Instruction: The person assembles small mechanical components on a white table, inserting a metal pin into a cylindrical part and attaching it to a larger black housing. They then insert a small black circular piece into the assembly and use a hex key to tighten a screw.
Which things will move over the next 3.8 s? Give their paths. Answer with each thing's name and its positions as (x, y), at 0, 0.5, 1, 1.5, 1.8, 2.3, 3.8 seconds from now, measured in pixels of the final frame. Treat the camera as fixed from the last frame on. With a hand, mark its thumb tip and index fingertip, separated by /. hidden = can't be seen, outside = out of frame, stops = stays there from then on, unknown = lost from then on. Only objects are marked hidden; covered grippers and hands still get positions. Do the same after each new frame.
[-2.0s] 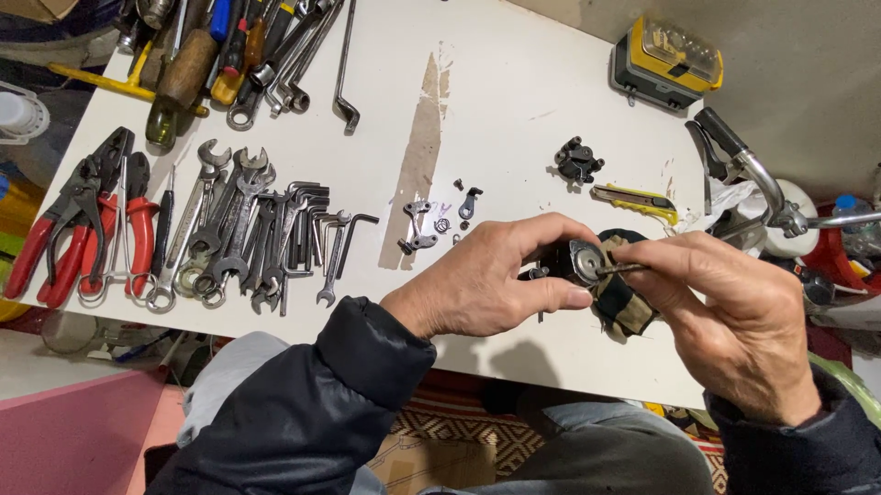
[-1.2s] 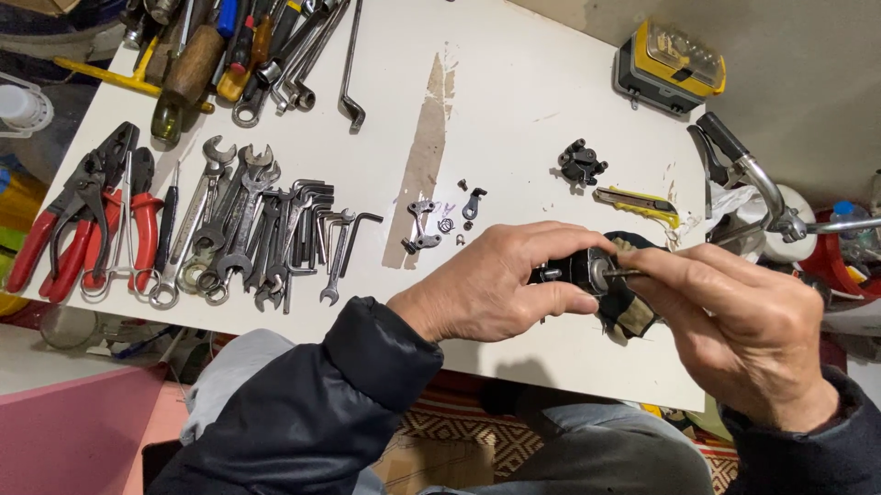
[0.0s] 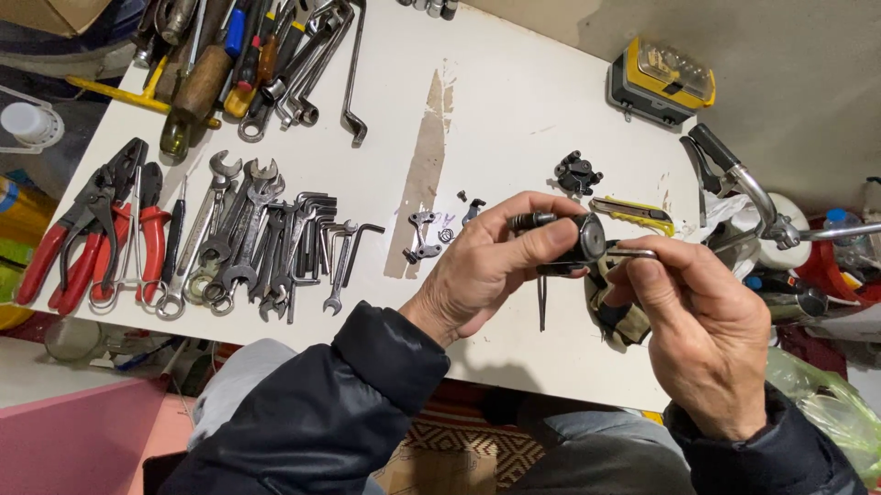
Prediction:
black mechanical housing: (570, 243) (532, 247) (534, 264) (526, 259) (525, 247) (534, 268) (543, 306)
metal hex key: (633, 253) (583, 250) (567, 261) (564, 257) (564, 247) (568, 266) (566, 303)
left hand: (567, 231)/(583, 218) (529, 206)/(554, 240) (544, 219)/(550, 265) (536, 210)/(531, 267) (526, 198)/(520, 240) (555, 227)/(548, 266) (567, 271)/(553, 306)
right hand: (638, 266)/(624, 248) (592, 257)/(582, 241) (575, 265)/(567, 251) (565, 265)/(557, 283) (574, 255)/(560, 277) (575, 274)/(563, 261) (594, 303)/(571, 283)

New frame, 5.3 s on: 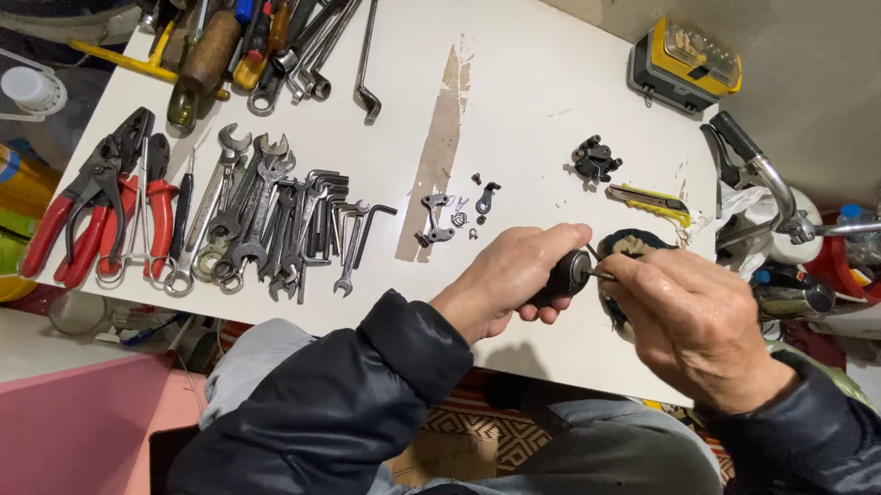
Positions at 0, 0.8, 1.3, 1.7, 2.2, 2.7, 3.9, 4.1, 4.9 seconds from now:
black mechanical housing: (567, 274) (557, 244) (566, 269) (563, 264) (540, 222) (557, 248) (565, 266) (549, 236) (563, 267)
metal hex key: (602, 275) (616, 244) (602, 263) (598, 264) (581, 231) (612, 242) (601, 266) (586, 247) (604, 267)
left hand: (588, 229)/(573, 279) (565, 193)/(553, 235) (589, 227)/(574, 273) (580, 221)/(571, 267) (554, 185)/(527, 197) (572, 203)/(566, 250) (571, 215)/(569, 274) (558, 197)/(540, 217) (589, 227)/(576, 266)
right hand: (614, 276)/(604, 264) (627, 254)/(608, 250) (610, 269)/(602, 259) (601, 269)/(599, 267) (594, 233)/(586, 272) (619, 249)/(610, 251) (602, 277)/(594, 278) (597, 254)/(590, 287) (611, 273)/(603, 262)

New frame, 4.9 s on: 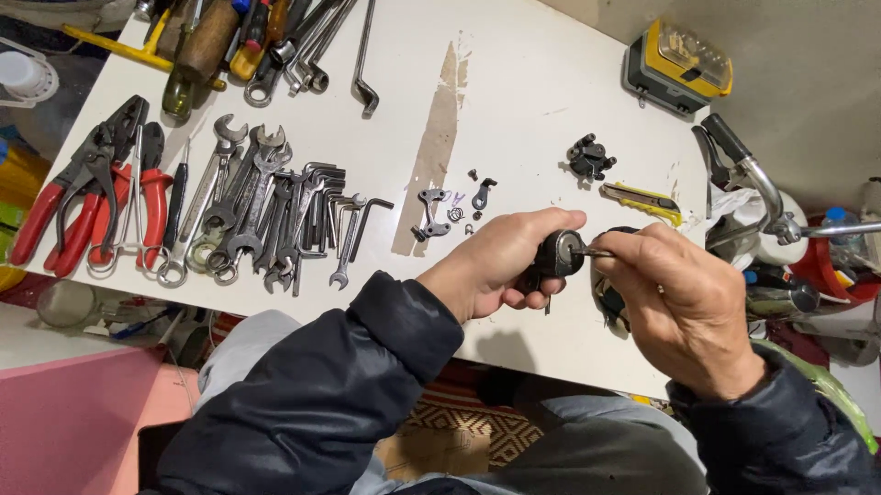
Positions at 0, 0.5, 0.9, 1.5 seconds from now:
black mechanical housing: (557, 254) (562, 279) (565, 281) (556, 232)
metal hex key: (597, 253) (596, 276) (596, 282) (583, 241)
left hand: (583, 215)/(570, 254) (592, 244)/(581, 277) (588, 247)/(574, 282) (560, 183)/(544, 213)
right hand: (604, 259)/(596, 249) (612, 280)/(596, 260) (609, 281)/(593, 271) (592, 249)/(586, 275)

